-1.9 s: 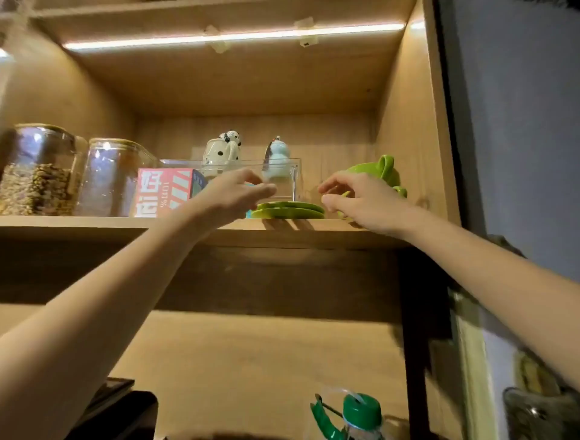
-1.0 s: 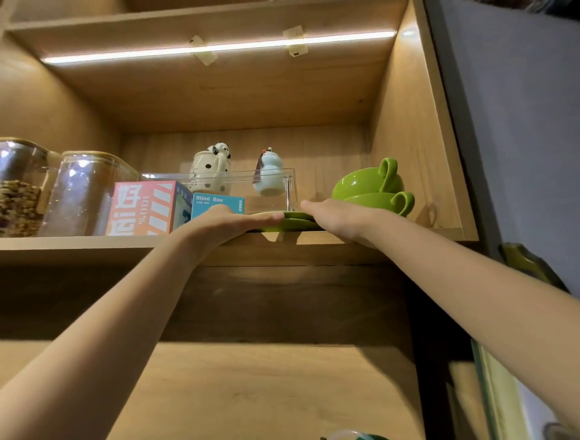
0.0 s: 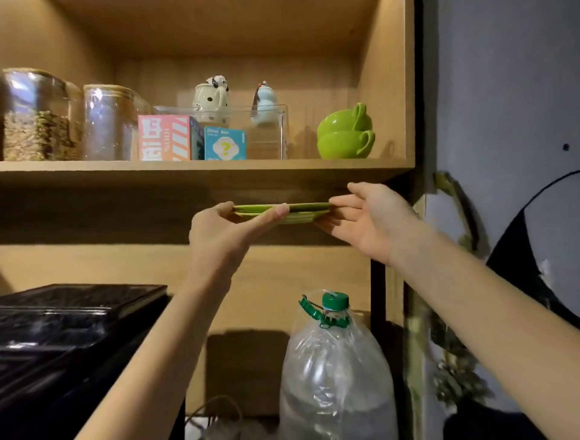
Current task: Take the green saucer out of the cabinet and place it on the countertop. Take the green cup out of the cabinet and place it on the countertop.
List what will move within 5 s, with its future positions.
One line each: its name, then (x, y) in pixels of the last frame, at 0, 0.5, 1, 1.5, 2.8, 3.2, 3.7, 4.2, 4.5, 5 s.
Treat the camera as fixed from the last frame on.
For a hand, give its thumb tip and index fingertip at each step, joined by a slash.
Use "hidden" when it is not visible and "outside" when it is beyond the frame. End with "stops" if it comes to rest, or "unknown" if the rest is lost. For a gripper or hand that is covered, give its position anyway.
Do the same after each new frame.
green saucer: (283, 207) (288, 424) outside outside outside stops
green saucer: (290, 217) outside outside outside outside stops
left hand: (295, 208)/(269, 214) outside/(235, 381) outside outside outside (363, 319)/(363, 317) (354, 159)/(357, 160) (358, 133)/(342, 144) (359, 141)/(342, 148) (356, 130)/(341, 148)
right hand: (344, 190)/(327, 201) (347, 424)/(335, 405) outside outside outside (359, 311)/(355, 295) (375, 172)/(372, 157) (380, 114)/(372, 120) stops

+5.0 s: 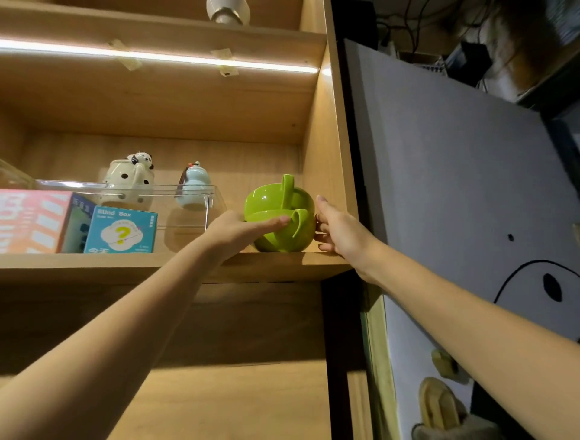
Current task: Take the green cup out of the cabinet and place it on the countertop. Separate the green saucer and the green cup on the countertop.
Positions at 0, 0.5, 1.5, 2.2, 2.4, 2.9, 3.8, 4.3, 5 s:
green cup: (279, 199) (272, 187) hidden hidden hidden hidden hidden hidden hidden
left hand: (287, 216)/(268, 237) (292, 198)/(247, 216) unknown
right hand: (315, 195)/(309, 209) (345, 188)/(312, 211) unknown

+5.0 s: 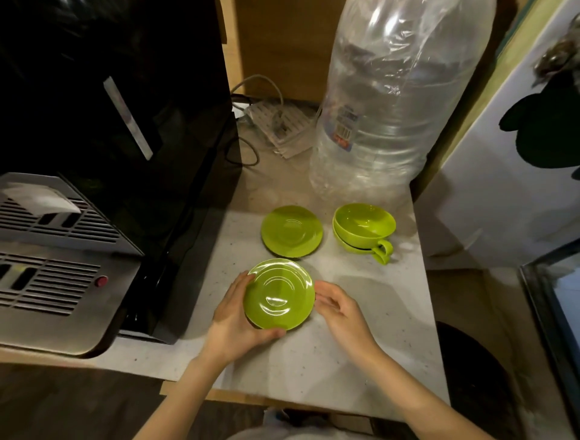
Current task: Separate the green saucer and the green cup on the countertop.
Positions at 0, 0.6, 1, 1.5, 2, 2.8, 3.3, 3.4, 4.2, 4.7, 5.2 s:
green cup: (364, 224) (364, 224) (364, 224) (363, 222) (363, 214) (290, 219) stops
green cup: (357, 247) (357, 247) (357, 247) (357, 247) (357, 247) (357, 247) (357, 247) (357, 247) (357, 247) (371, 225) (345, 223)
left hand: (290, 338)/(255, 272) (295, 334)/(256, 266) (331, 256)/(314, 232) (368, 236)/(339, 201) (367, 231)/(336, 195) (298, 243)/(265, 206) (301, 243)/(268, 207) (301, 242)/(269, 207) (370, 257)/(361, 192) (363, 255)/(356, 197) (349, 258)/(318, 191)
right hand: (313, 302)/(309, 283) (320, 296)/(312, 284) (363, 246)/(355, 252) (387, 235)/(385, 247) (383, 233)/(379, 240) (310, 241)/(305, 246) (313, 243)/(310, 252) (313, 243)/(309, 249) (392, 240)/(388, 242) (382, 252)/(386, 255) (368, 247)/(373, 253)

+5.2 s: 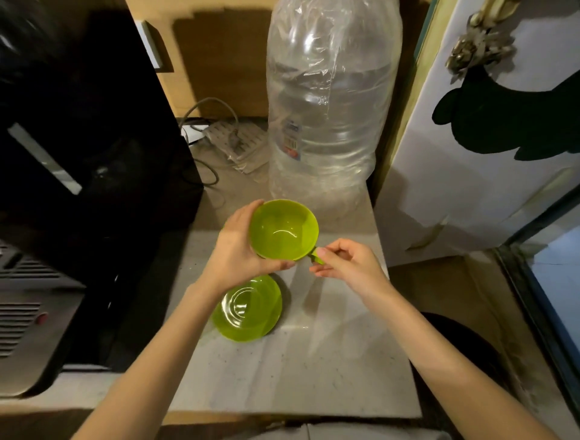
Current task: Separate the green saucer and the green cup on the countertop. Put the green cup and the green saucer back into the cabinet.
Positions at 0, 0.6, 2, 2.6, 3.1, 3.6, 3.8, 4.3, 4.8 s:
green saucer: (247, 307) (247, 307) (252, 330) (266, 326) (303, 206) outside hidden hidden hidden
green cup: (284, 230) (226, 308) (240, 299) (258, 291) (307, 144) hidden hidden hidden hidden
left hand: (294, 263)/(263, 203) (250, 332)/(212, 279) (221, 320)/(221, 311) (236, 315)/(235, 304) (258, 184)/(267, 176) outside unknown
right hand: (316, 250)/(319, 255) (270, 307)/(273, 312) (279, 295)/(275, 292) (299, 292)/(293, 288) (366, 178)/(359, 178) outside unknown

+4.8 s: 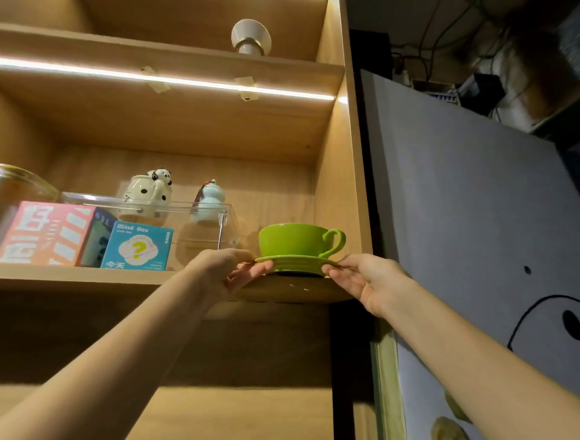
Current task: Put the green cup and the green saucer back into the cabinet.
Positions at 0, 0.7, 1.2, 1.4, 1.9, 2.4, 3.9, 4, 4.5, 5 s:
green saucer: (297, 263) (305, 269) (305, 271) (304, 270) (293, 274) stops
left hand: (256, 262)/(261, 264) (289, 320)/(281, 256) (290, 331)/(278, 266) (292, 331)/(283, 260) (222, 359)/(247, 353) outside unknown
right hand: (335, 264)/(331, 266) (335, 282)/(334, 250) (323, 288)/(332, 253) (322, 302)/(333, 255) (301, 356)/(297, 344) outside unknown

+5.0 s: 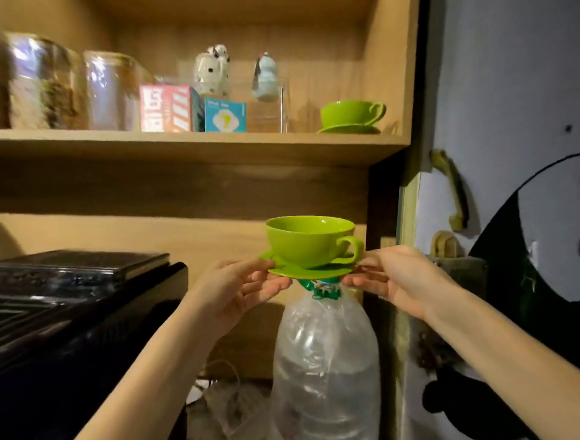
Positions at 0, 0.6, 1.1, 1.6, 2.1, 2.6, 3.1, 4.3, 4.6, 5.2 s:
green saucer: (308, 270) (303, 100) (285, 117) (278, 124) (277, 122) (280, 126) (276, 127) stops
green cup: (310, 240) (300, 76) (283, 98) (276, 107) (275, 106) (276, 110) (275, 111) (279, 112) stops
left hand: (276, 264)/(279, 273) (268, 103)/(271, 105) (260, 116)/(259, 118) (255, 119)/(251, 125) (277, 154)/(260, 108) (282, 157)/(265, 112) (271, 142)/(255, 111) (296, 155)/(284, 102) (337, 154)/(330, 107) (335, 155)/(340, 113)
right hand: (355, 259)/(345, 264) (340, 113)/(334, 110) (317, 122)/(314, 121) (312, 124)/(302, 134) (291, 145)/(293, 110) (286, 150)/(295, 115) (286, 144)/(295, 116) (320, 142)/(324, 112) (339, 148)/(339, 111) (354, 149)/(352, 113)

